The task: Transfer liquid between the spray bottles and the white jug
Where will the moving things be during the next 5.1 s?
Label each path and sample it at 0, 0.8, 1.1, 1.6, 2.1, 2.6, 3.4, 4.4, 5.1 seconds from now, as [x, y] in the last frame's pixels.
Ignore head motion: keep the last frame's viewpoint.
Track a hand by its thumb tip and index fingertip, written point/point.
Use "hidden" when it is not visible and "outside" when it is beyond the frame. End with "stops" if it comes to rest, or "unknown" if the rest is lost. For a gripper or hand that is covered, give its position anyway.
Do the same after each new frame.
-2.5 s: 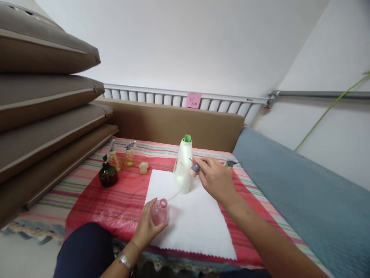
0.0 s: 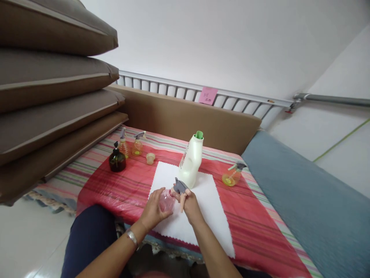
clear pink bottle: [167, 202] [166, 202] [165, 200] [164, 199] [160, 206] [163, 203] [159, 204] [161, 197] [162, 198]
gray and pink trigger spray head: [180, 188] [177, 189] [173, 189] [171, 186] [166, 181] [168, 184] [163, 184] stops
left hand: [169, 210]/[165, 189] [168, 210]/[164, 188] [169, 210]/[163, 189] [166, 212]/[162, 188] [168, 184]/[166, 180] [165, 182]/[168, 185] [158, 205]/[157, 194] [166, 195]/[165, 188] [166, 197]/[164, 187]
right hand: [173, 191]/[174, 185] [171, 192]/[172, 188] [169, 192]/[172, 190] [167, 191]/[169, 188] [161, 189]/[165, 189] [163, 190]/[164, 184] [160, 193]/[162, 189] [163, 191]/[163, 184] [163, 191]/[164, 186]

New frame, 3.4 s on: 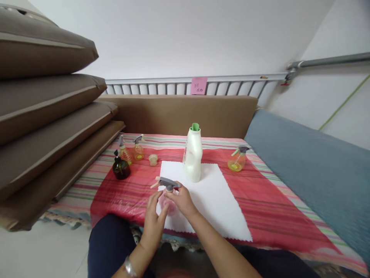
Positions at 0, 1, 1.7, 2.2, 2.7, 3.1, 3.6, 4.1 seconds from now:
clear pink bottle: [167, 203] [164, 197] [165, 198] [165, 198] [165, 199] [165, 198] [167, 195] [171, 197]
left hand: [166, 205]/[163, 194] [172, 193]/[170, 186] [173, 195]/[170, 186] [173, 196]/[169, 185] [173, 197]/[170, 185] [173, 197]/[169, 186] [170, 197]/[166, 187] [170, 196]/[164, 186]

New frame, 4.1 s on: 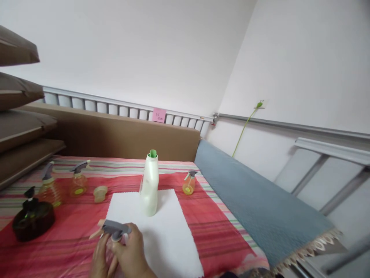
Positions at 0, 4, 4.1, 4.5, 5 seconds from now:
clear pink bottle: [112, 255] [193, 199] stops
gray and pink trigger spray head: [114, 229] [196, 183] stops
round dark green bottle: [34, 220] [77, 228] [98, 245] [137, 265] [126, 258]
black pump head with tube: [29, 198] [79, 205] [103, 222] [152, 236] [141, 231]
left hand: [115, 248]/[109, 233] [82, 237]/[65, 218] [101, 258]/[87, 231] outside/[131, 239] [129, 276]/[120, 241]

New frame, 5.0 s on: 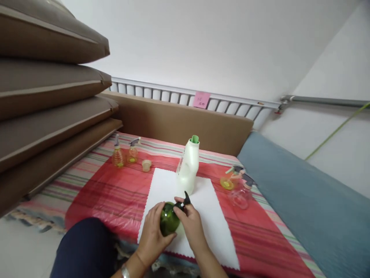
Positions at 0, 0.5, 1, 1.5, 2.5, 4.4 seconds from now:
round dark green bottle: [169, 219] [165, 214] [164, 213] [159, 211] [159, 202] [160, 190]
black pump head with tube: [183, 203] [176, 199] [175, 193] [213, 197] [211, 205] hidden
left hand: [171, 232]/[165, 205] [166, 223]/[159, 201] [166, 222]/[158, 200] [164, 219]/[154, 198] [162, 212]/[153, 189] [163, 198]/[156, 179]
right hand: [177, 207]/[178, 199] [169, 203]/[172, 195] [169, 196]/[170, 190] [214, 192]/[212, 195] [208, 205]/[209, 204] [187, 171]/[189, 166]

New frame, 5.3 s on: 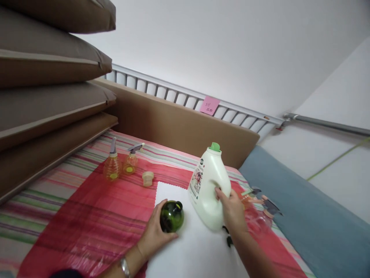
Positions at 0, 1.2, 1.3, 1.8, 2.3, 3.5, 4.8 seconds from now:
white jug with green spout: [209, 188] [257, 268] [257, 267] [256, 264] [256, 263] [256, 257] [257, 256]
left hand: [174, 233]/[166, 201] [173, 241]/[171, 205] [173, 242]/[171, 205] [173, 243]/[171, 207] stops
right hand: [217, 189]/[220, 193] [258, 256]/[255, 246] [256, 252]/[254, 245] [256, 249]/[256, 239] [255, 245]/[252, 231] [253, 242]/[256, 230] [253, 242]/[259, 234]

